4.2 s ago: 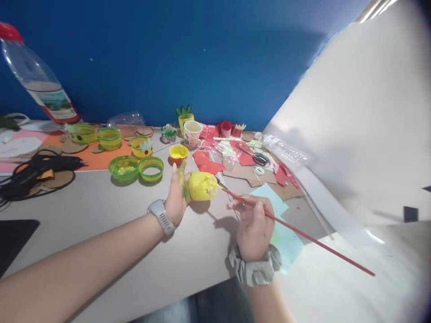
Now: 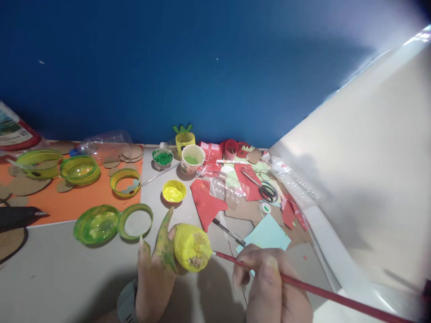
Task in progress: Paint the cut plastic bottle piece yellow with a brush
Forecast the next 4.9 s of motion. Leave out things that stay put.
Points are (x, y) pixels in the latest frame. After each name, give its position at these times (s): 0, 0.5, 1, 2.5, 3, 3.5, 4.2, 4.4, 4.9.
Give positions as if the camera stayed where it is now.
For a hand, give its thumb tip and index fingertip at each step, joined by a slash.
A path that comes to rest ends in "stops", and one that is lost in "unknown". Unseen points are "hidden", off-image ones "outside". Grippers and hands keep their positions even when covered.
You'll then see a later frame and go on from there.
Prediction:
long red paintbrush: hidden hidden (322, 292) outside outside (340, 286) (341, 301) outside outside
left hand: (149, 231)/(167, 212) (163, 263)/(158, 241) (149, 228)/(171, 213) (148, 228)/(176, 213) (144, 226)/(171, 219) (150, 225)/(176, 214) (158, 221)/(183, 216) stops

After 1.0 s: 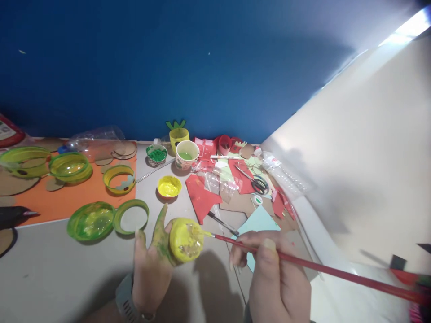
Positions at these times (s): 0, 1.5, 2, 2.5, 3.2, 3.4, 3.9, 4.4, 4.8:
long red paintbrush: (303, 263) (282, 299) (293, 302) (318, 256) (318, 268) (319, 297) (323, 309) (320, 304) (324, 295)
left hand: (145, 222)/(167, 207) (144, 222)/(172, 207) (140, 220)/(167, 213) (146, 219)/(172, 208) (154, 214)/(179, 209) (151, 212)/(178, 208) (151, 213)/(179, 209) (141, 214)/(169, 205) (138, 215)/(166, 205)
right hand: (266, 238)/(245, 248) (237, 258)/(223, 274) (237, 256)/(222, 270) (241, 233)/(231, 254) (232, 234)/(225, 256) (224, 250)/(219, 273) (234, 256)/(229, 283) (245, 251)/(229, 265) (252, 246)/(235, 268)

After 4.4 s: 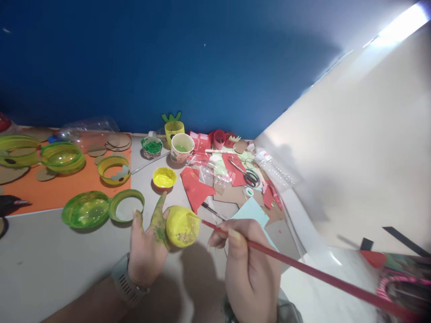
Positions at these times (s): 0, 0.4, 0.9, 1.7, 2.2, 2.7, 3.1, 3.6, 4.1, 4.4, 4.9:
long red paintbrush: (293, 263) (296, 257) (298, 247) (297, 242) (304, 234) (306, 239) (305, 237) (304, 248) (304, 227) (297, 251) (298, 240)
right hand: (234, 227)/(220, 240) (240, 223)/(225, 243) (229, 220)/(220, 244) (234, 218)/(221, 238) (241, 216)/(229, 240) (246, 217)/(229, 242) (238, 221)/(227, 251) (239, 219)/(225, 242) (240, 214)/(229, 236) (229, 223)/(219, 241) (238, 217)/(226, 235)

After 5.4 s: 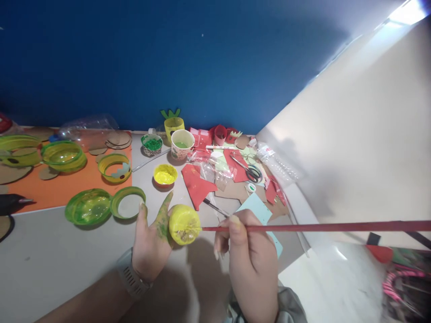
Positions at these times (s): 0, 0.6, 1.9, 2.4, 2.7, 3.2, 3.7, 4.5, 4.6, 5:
long red paintbrush: (300, 228) (303, 244) (297, 269) (300, 262) (303, 261) (300, 228) (302, 240) (299, 268) (298, 268) (305, 255)
right hand: (235, 215)/(223, 247) (236, 223)/(225, 255) (231, 233)/(221, 260) (245, 233)/(230, 250) (246, 233)/(229, 255) (237, 221)/(232, 248) (234, 223)/(229, 248) (238, 229)/(223, 233) (235, 228)/(222, 233) (240, 230)/(231, 233)

